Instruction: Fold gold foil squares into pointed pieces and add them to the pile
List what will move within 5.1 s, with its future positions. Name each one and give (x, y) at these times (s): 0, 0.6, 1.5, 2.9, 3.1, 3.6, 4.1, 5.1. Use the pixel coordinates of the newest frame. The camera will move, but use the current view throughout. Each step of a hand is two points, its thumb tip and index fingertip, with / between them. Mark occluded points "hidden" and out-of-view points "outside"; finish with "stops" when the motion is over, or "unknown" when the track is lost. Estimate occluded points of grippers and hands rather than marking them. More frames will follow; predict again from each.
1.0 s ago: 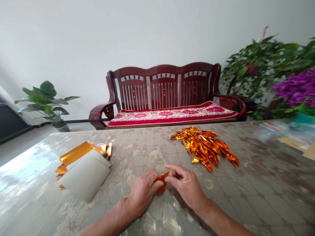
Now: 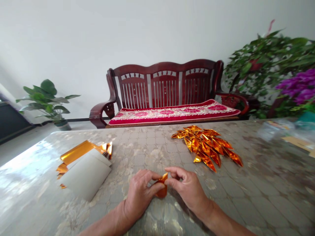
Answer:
folded gold foil piece: (162, 184) (165, 187) (163, 191) (161, 189) (159, 187) (161, 193) (158, 184) (167, 170)
left hand: (162, 182)/(161, 182) (163, 185)/(164, 187) (165, 181)/(161, 189) (159, 173)/(158, 183) (157, 175)/(157, 182) (158, 181)/(159, 188) (156, 170)/(156, 177) (156, 167)/(154, 170)
right hand: (167, 180)/(163, 171) (166, 179)/(165, 178) (163, 176)/(170, 182) (165, 177)/(156, 172) (165, 178)/(156, 173) (163, 174)/(164, 180) (168, 182)/(156, 170) (161, 172)/(156, 168)

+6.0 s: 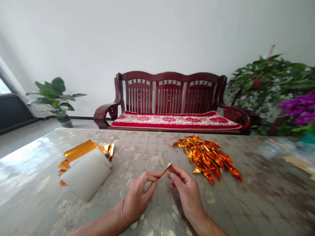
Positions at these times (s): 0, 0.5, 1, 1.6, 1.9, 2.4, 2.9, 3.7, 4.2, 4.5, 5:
folded gold foil piece: (165, 172) (164, 178) (162, 178) (161, 181) (160, 180) (159, 180) (159, 183) (159, 185) (158, 184) (157, 183) (159, 187)
left hand: (154, 181)/(156, 185) (152, 182)/(152, 185) (159, 178)/(156, 177) (155, 179)/(157, 181) (154, 180)/(155, 181) (151, 177)/(155, 178) (152, 180)/(156, 184) (150, 183)/(157, 186) (150, 182)/(156, 185) (152, 181)/(157, 185) (155, 188)/(159, 191)
right hand: (171, 172)/(170, 166) (170, 175)/(168, 171) (169, 174)/(167, 177) (167, 178)/(165, 182) (165, 180)/(163, 183) (167, 182)/(165, 182) (168, 182)/(165, 187) (168, 184)/(161, 189) (165, 184)/(160, 189) (165, 185)/(157, 187) (164, 189)/(158, 191)

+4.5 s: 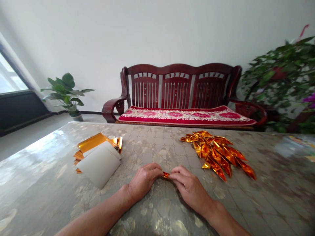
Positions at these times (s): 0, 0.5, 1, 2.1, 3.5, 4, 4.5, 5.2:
folded gold foil piece: (166, 176) (167, 180) (168, 184) (168, 185) (169, 182) (168, 181) stops
left hand: (161, 174)/(166, 178) (163, 180)/(167, 184) (167, 183)/(169, 188) (168, 184)/(168, 187) (166, 181)/(168, 183) (165, 180)/(168, 183) (166, 181)/(169, 181) (166, 179)/(171, 179)
right hand: (174, 178)/(166, 179) (173, 182)/(167, 183) (171, 184)/(170, 190) (172, 184)/(172, 191) (174, 182)/(169, 186) (174, 183)/(166, 183) (176, 183)/(168, 181) (176, 181)/(168, 180)

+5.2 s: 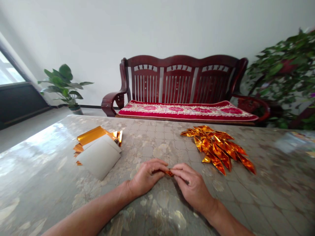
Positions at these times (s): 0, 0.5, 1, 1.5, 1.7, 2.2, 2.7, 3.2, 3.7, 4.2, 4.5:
left hand: (165, 172)/(170, 172) (157, 166)/(158, 166) (158, 165)/(159, 165) (160, 169)/(166, 171) (162, 170)/(168, 171) (166, 174)/(173, 175) (164, 172)/(170, 175) (165, 172)/(170, 174) (167, 175)/(171, 177) (164, 171)/(170, 172) (162, 169)/(168, 171)
right hand: (175, 174)/(167, 173) (178, 173)/(170, 169) (176, 174)/(168, 171) (176, 173)/(169, 172) (176, 174)/(168, 172) (175, 174)/(166, 172) (177, 173)/(170, 164) (177, 171)/(170, 170) (177, 172)/(170, 172) (180, 171)/(178, 166) (179, 170)/(179, 171)

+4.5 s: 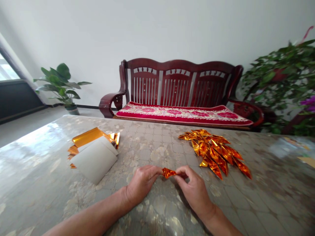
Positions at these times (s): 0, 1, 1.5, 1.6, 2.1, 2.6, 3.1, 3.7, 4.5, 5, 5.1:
folded gold foil piece: (168, 173) (166, 175) (165, 175) (165, 176) (166, 177) (166, 179) (167, 180) (167, 183) (167, 174) (166, 171) (166, 171)
left hand: (160, 172)/(166, 175) (160, 174)/(163, 176) (159, 173)/(163, 175) (159, 174)/(163, 176) (164, 178)/(163, 180) (166, 180)/(165, 184) (165, 182)/(166, 186) (164, 186)/(165, 191) (162, 175)/(166, 179) (158, 170)/(163, 172) (157, 170)/(163, 172)
right hand: (177, 175)/(177, 176) (174, 177)/(168, 177) (172, 178)/(167, 178) (172, 178)/(167, 178) (171, 180)/(168, 182) (171, 181)/(169, 184) (171, 182)/(170, 187) (170, 183)/(171, 190) (173, 176)/(169, 178) (175, 174)/(170, 173) (175, 174)/(170, 173)

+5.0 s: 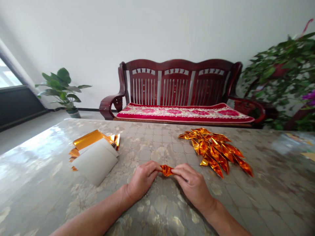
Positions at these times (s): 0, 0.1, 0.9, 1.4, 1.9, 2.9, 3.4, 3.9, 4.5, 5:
folded gold foil piece: (166, 170) (166, 171) (165, 167) (165, 166) (166, 166) (164, 165) (163, 166) (160, 170) (159, 182) (160, 186)
left hand: (158, 170)/(163, 172) (157, 170)/(163, 172) (157, 166)/(163, 165) (155, 165)/(159, 160) (157, 166)/(160, 161) (159, 163)/(156, 159) (156, 160)/(162, 164) (156, 163)/(161, 160) (159, 168)/(159, 157) (162, 173)/(163, 160)
right hand: (175, 173)/(170, 173) (175, 174)/(170, 173) (176, 170)/(169, 169) (175, 169)/(170, 170) (177, 168)/(171, 169) (176, 171)/(170, 170) (175, 172)/(167, 170) (172, 179)/(163, 176) (172, 173)/(165, 169) (168, 174)/(163, 173)

